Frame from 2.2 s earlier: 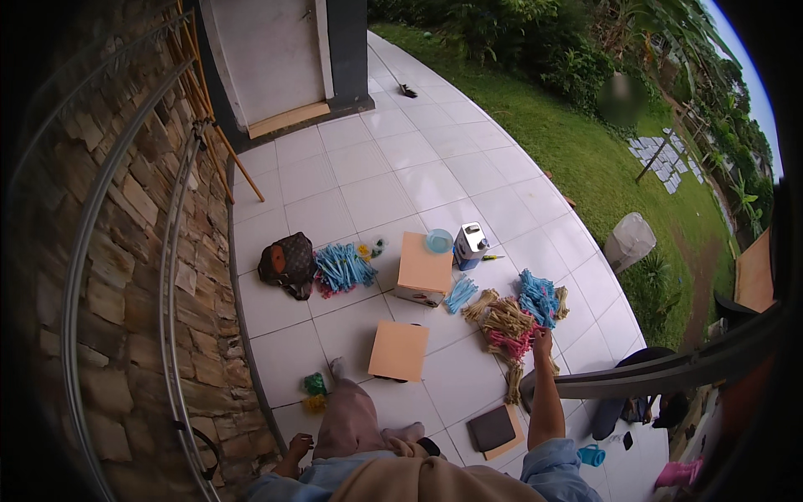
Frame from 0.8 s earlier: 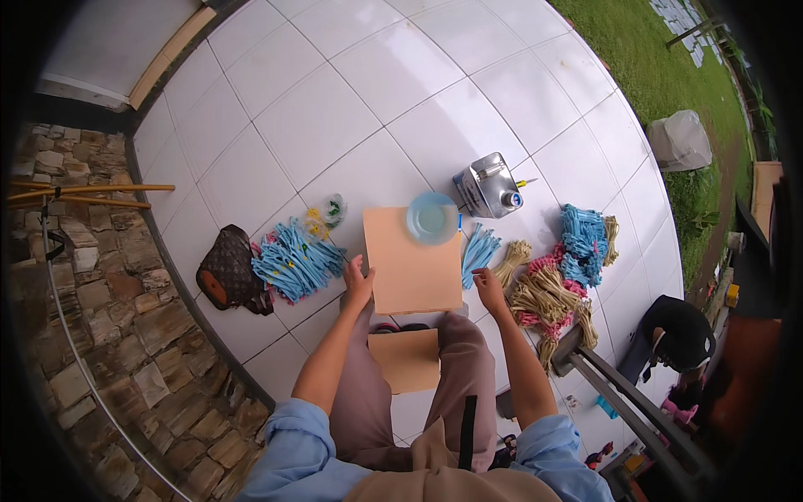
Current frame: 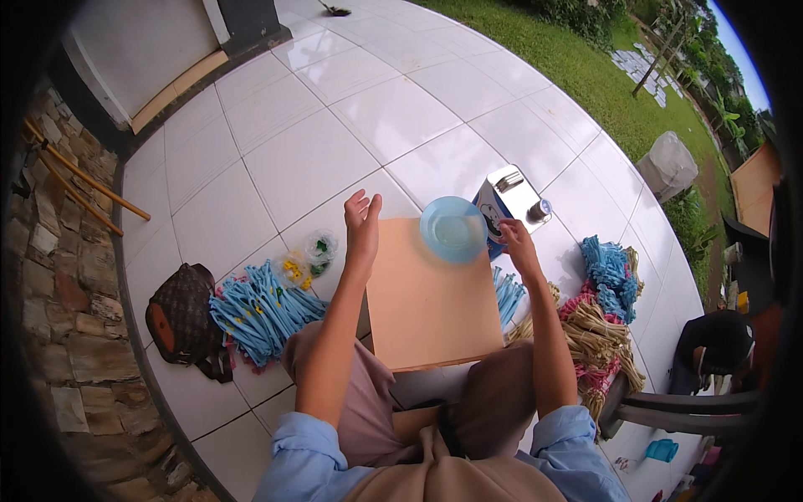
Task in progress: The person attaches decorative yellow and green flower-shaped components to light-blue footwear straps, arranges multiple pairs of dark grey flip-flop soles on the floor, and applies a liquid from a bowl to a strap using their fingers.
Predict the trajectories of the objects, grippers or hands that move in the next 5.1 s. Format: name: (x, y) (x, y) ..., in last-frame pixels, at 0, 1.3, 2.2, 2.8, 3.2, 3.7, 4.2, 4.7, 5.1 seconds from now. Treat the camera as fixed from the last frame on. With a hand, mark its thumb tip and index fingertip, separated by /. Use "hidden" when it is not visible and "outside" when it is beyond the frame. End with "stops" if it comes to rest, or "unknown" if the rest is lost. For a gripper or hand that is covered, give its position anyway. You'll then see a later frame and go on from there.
light-blue flip-flop strap: hidden hidden hidden (502, 318) (533, 301) (538, 301) (551, 299) (569, 312) (585, 320)
peach foam work board on a box: (430, 294) (421, 271) stops
left hand: (370, 202)/(359, 199) (394, 284)/(367, 262) (513, 293)/(514, 289) (486, 327)/(480, 303) (531, 305)/(529, 288) (537, 304)/(535, 297) (528, 305)/(532, 295) (541, 312)/(533, 322) (523, 308)/(517, 315)
right hand: (504, 228)/(501, 227) (463, 277)/(484, 271) (522, 301)/(524, 307) (496, 323)/(508, 309) (528, 312)/(532, 306) (539, 306)/(555, 297) (551, 296)/(562, 288) (569, 303)/(574, 301) (580, 316)/(591, 311)

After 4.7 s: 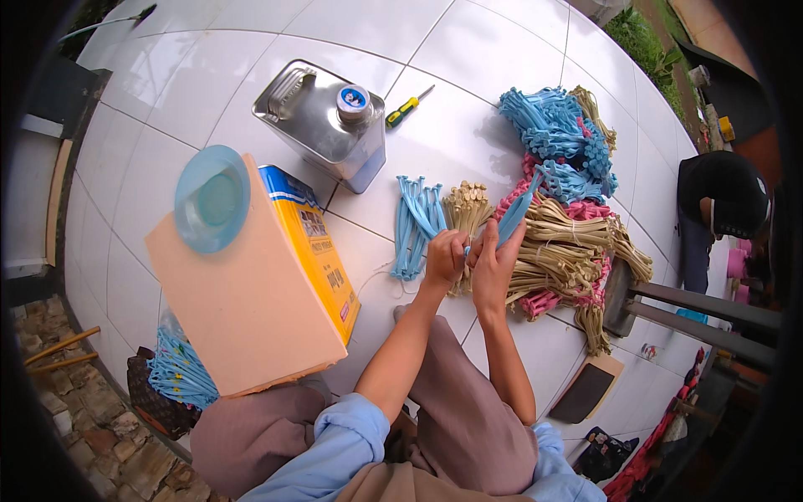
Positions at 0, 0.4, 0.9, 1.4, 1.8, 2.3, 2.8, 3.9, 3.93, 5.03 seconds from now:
light-blue flip-flop strap: (504, 226) (532, 238) (476, 235) (152, 437) (95, 389) (109, 398) (195, 447) (210, 409) (225, 436) (301, 252)
left hand: (463, 235)/(461, 247) (439, 232)/(438, 242) (509, 275)/(506, 214) (130, 447)/(115, 384) (74, 403)/(83, 387) (98, 391)/(123, 418) (211, 412)/(101, 400) (96, 404)/(115, 377) (87, 412)/(99, 387) (232, 296)/(241, 280)
right hand: (493, 221)/(505, 210) (519, 239)/(540, 217) (470, 288)/(549, 191) (196, 465)/(125, 450) (157, 431)/(108, 334) (114, 428)/(98, 336) (209, 465)/(128, 388) (274, 367)/(223, 315) (289, 378)/(235, 341) (320, 244)/(328, 141)

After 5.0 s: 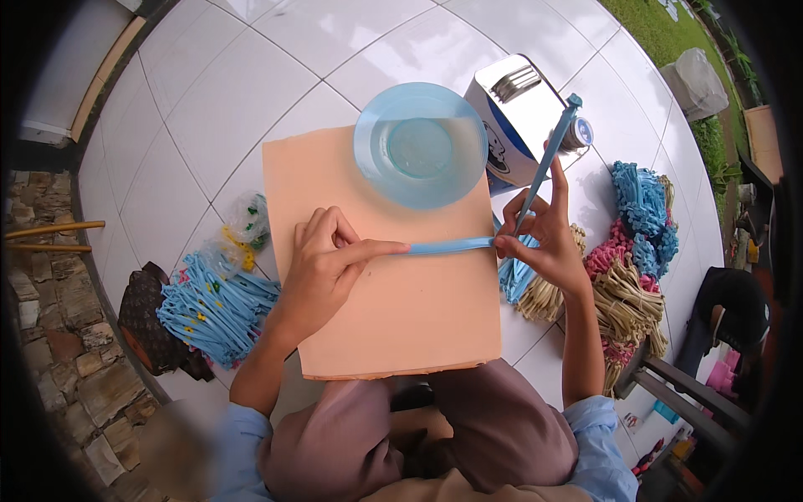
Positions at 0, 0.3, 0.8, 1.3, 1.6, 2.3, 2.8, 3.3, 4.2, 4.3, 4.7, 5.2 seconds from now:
light-blue flip-flop strap: (492, 241) (493, 235) (488, 236) (494, 235) (492, 235) (492, 235) (476, 237) (472, 238) (469, 239) (469, 238) (468, 239) (483, 236)
left hand: (366, 257)/(397, 244) (364, 256)/(407, 242) (418, 264)/(450, 242) (408, 264)/(460, 246) (404, 264)/(458, 247) (413, 265)/(447, 244) (417, 262)/(444, 245) (419, 261)/(448, 243) (417, 257)/(441, 244) stops
right hand: (500, 238)/(549, 149) (497, 235)/(545, 142) (495, 238)/(532, 140) (500, 240)/(544, 141) (497, 234)/(539, 139) (497, 237)/(525, 146) (475, 190)/(457, 159) (447, 181)/(436, 161) (446, 183)/(422, 158) (447, 182)/(422, 161) (449, 188)/(418, 173) (505, 242)/(491, 214)

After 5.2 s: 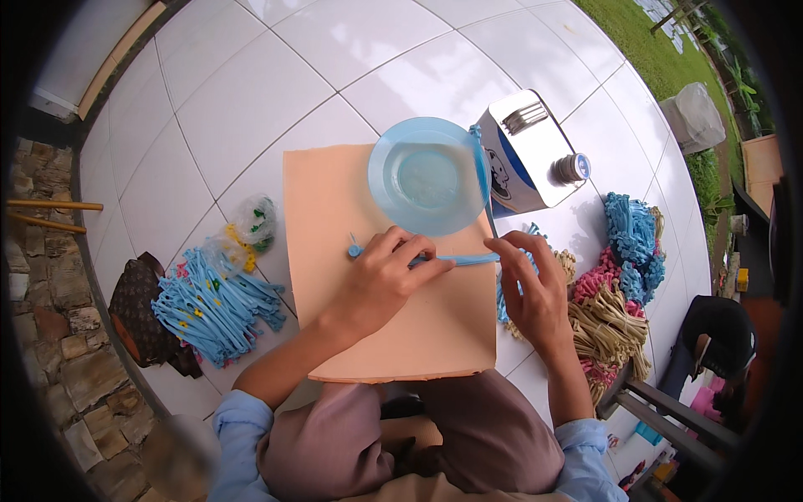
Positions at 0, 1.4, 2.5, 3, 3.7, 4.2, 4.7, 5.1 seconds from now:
light-blue flip-flop strap: (487, 257) (548, 292) hidden outside (576, 284) (498, 286) (493, 250) (489, 248)
left hand: (426, 274)/(445, 264) (475, 296)/(494, 292) unknown
right hand: (506, 264)/(496, 238) (555, 277)/(586, 260) unknown

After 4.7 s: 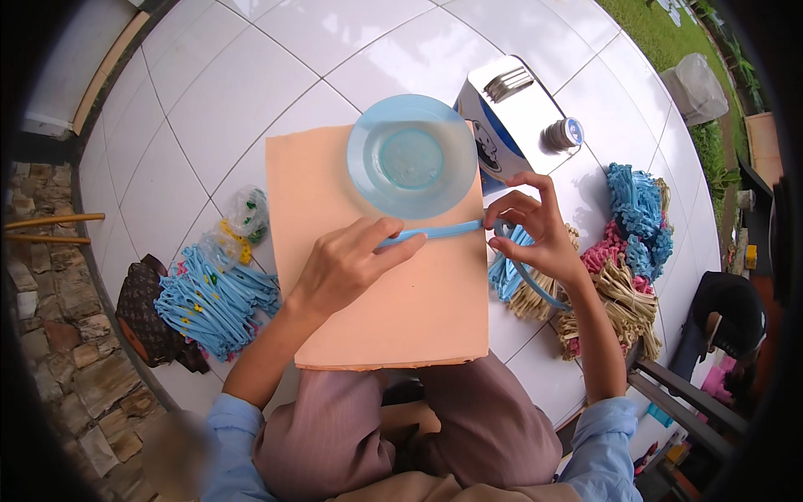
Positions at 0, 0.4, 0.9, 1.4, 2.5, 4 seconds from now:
left hand: (395, 257)/(417, 237) (393, 260)/(418, 233) (387, 258)/(418, 230) (396, 264)/(429, 227) stops
right hand: (494, 242)/(507, 182) (484, 242)/(505, 188) (472, 268)/(513, 214) (474, 260)/(454, 228) (470, 236)/(472, 195) (467, 257)/(456, 224)

